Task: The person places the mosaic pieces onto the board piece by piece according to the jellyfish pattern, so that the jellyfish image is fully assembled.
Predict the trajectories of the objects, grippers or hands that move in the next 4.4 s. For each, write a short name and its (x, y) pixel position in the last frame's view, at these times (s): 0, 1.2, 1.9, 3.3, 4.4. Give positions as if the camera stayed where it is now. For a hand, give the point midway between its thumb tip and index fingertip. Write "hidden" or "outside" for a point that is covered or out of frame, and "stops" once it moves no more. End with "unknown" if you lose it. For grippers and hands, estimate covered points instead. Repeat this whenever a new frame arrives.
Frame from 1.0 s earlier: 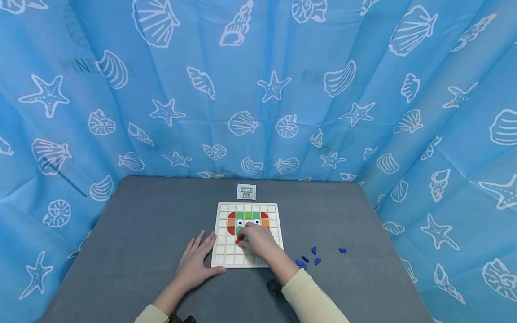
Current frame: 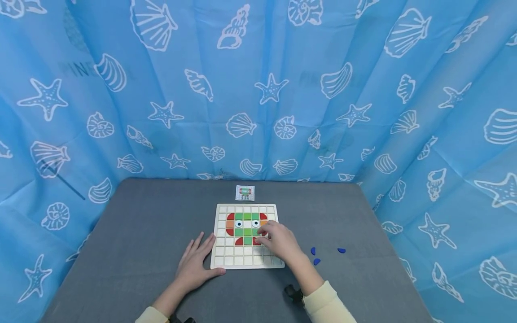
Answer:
blue half-circle mosaic piece: (342, 250) hidden (340, 248) (320, 239) (264, 244)
right hand: (262, 238) (333, 234) (348, 248) (324, 240) (267, 245)

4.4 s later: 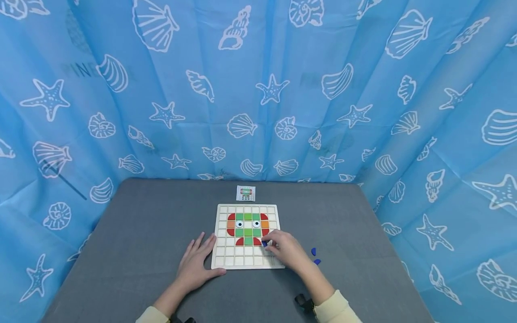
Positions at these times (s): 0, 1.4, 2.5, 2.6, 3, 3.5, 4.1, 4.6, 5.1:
blue half-circle mosaic piece: (313, 251) (313, 251) (317, 248) (317, 247) (318, 246) (301, 243) (268, 249) (261, 256) (261, 258)
right hand: (268, 245) (279, 246) (322, 248) (323, 247) (321, 249) (303, 244) (270, 252) (262, 261) (262, 261)

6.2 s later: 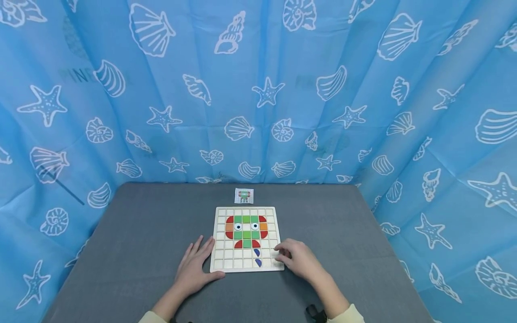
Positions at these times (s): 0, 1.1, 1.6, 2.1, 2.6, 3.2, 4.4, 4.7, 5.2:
blue half-circle mosaic piece: hidden (314, 257) (314, 256) (307, 247) (287, 244) (265, 247) (248, 253) stops
right hand: (280, 255) (318, 260) (319, 257) (310, 248) (290, 245) (268, 248) (251, 255) (251, 254) (275, 256)

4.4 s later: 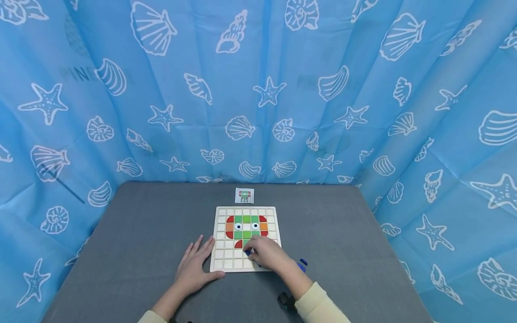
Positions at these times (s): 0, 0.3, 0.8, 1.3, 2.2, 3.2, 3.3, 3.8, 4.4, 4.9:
blue half-circle mosaic piece: (304, 262) (304, 262) hidden hidden (315, 262) (285, 254) (280, 253) (257, 257) (248, 261) (248, 262)
right hand: (251, 254) (252, 254) (276, 256) (306, 265) (317, 264) (287, 255) (282, 254) (260, 258) (250, 265) (251, 265)

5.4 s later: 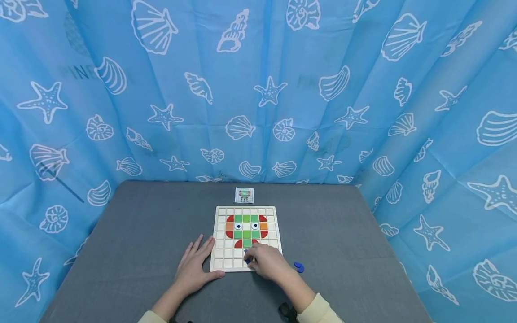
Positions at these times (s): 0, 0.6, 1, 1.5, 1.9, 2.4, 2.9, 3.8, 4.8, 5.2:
blue half-circle mosaic piece: (301, 270) (301, 270) (302, 269) (303, 269) (310, 261) (314, 262) (316, 262) (301, 254) (248, 249) (240, 251)
right hand: (251, 263) (263, 258) (287, 259) (304, 268) (313, 262) (321, 262) (320, 265) (303, 254) (248, 251) (240, 255)

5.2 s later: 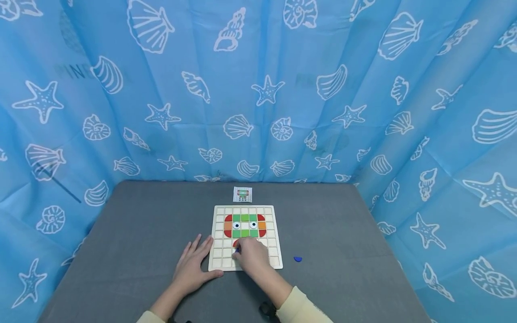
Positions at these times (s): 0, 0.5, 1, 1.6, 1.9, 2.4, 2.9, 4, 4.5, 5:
blue half-circle mosaic piece: (298, 259) (298, 259) (298, 259) (298, 257) (298, 256) (301, 257) (295, 248) (244, 256) (236, 260) (237, 260)
right hand: (239, 254) (239, 253) (263, 250) (299, 257) (301, 258) (305, 259) (298, 248) (246, 257) (239, 263) (240, 262)

